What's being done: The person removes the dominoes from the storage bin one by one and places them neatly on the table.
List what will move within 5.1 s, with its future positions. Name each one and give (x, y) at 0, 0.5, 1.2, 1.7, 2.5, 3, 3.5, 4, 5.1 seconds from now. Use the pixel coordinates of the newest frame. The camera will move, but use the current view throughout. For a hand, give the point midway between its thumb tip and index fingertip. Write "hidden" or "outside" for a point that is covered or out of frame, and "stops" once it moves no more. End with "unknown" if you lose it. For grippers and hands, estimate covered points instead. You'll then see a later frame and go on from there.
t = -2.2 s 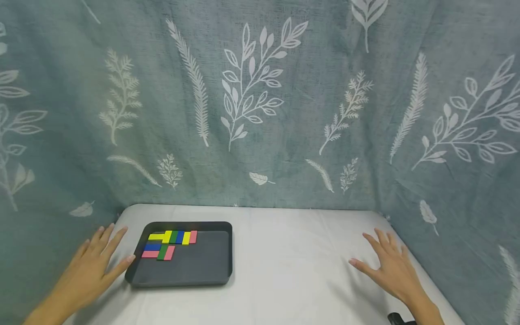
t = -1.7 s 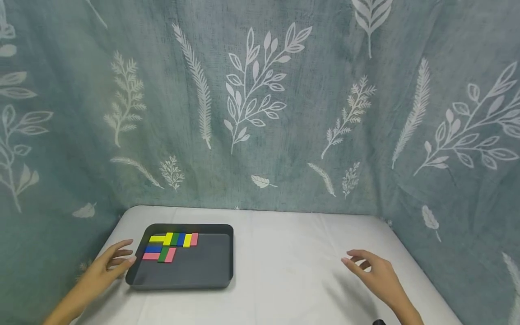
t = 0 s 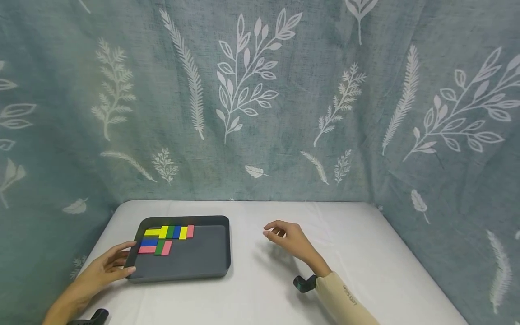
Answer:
pink domino: (190, 231) (190, 231) (190, 231) (190, 231) (190, 231) (189, 231) (189, 231) (189, 232) (199, 223)
right hand: (270, 230) (245, 223) (218, 226) (204, 233) (198, 241) (197, 229) (200, 229) (198, 231) (208, 221)

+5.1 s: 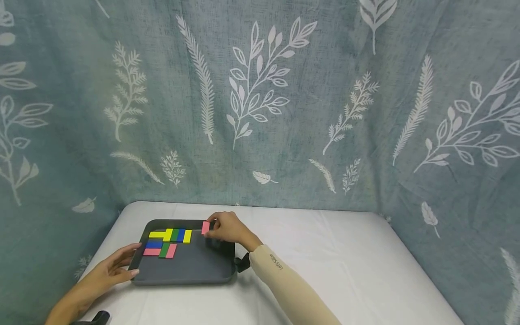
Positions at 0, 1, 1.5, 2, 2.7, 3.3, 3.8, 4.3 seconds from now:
pink domino: (206, 227) (241, 225) (259, 229) (274, 232) (283, 235) stops
right hand: (214, 226) (248, 225) (266, 228) (280, 231) (290, 232) (289, 232) (288, 233) (285, 227)

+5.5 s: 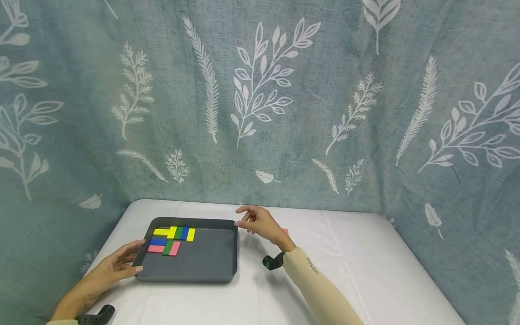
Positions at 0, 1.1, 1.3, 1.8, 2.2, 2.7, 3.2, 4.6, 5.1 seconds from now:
yellow domino: (191, 235) (191, 235) (191, 235) (191, 235) (191, 236) (190, 238) (192, 237) (219, 226) (241, 224)
right hand: (242, 216) (210, 225) (205, 228) (203, 230) (202, 234) (199, 235) (201, 235) (227, 224) (249, 222)

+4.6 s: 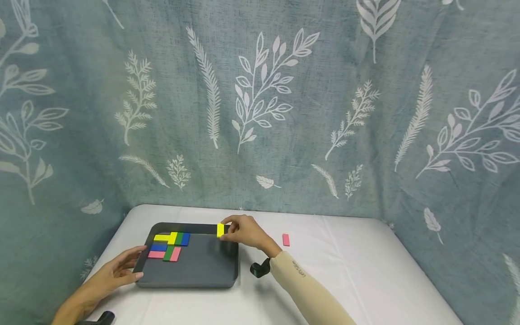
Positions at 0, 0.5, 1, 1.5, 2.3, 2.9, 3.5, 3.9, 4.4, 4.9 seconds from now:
yellow domino: (220, 230) (242, 228) (262, 229) (277, 230) (294, 234) (298, 238) stops
right hand: (228, 229) (249, 227) (267, 229) (282, 229) (300, 233) (303, 237) (302, 237) (301, 238) (301, 233) (288, 227)

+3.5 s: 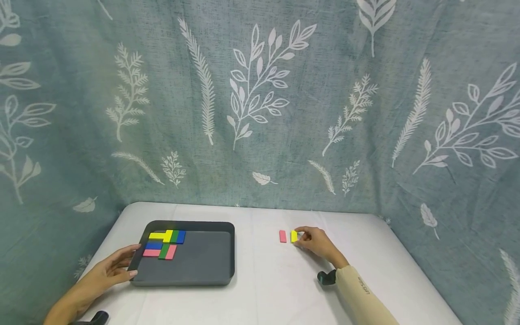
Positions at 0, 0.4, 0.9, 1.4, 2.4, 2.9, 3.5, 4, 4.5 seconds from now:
right hand: (299, 234) (298, 235) (298, 230) (285, 224) (241, 220) (221, 224) (200, 228) (193, 232) (187, 232)

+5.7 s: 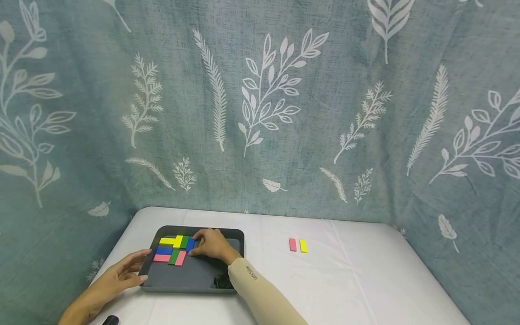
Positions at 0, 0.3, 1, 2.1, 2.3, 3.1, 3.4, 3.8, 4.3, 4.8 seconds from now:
blue domino: (190, 245) (191, 244) (195, 235) (243, 228) (248, 229) (277, 233) (286, 233) (298, 237) (309, 242) (315, 246)
right hand: (200, 243) (200, 242) (205, 233) (250, 228) (256, 228) (282, 231) (292, 232) (303, 234) (314, 240) (320, 242)

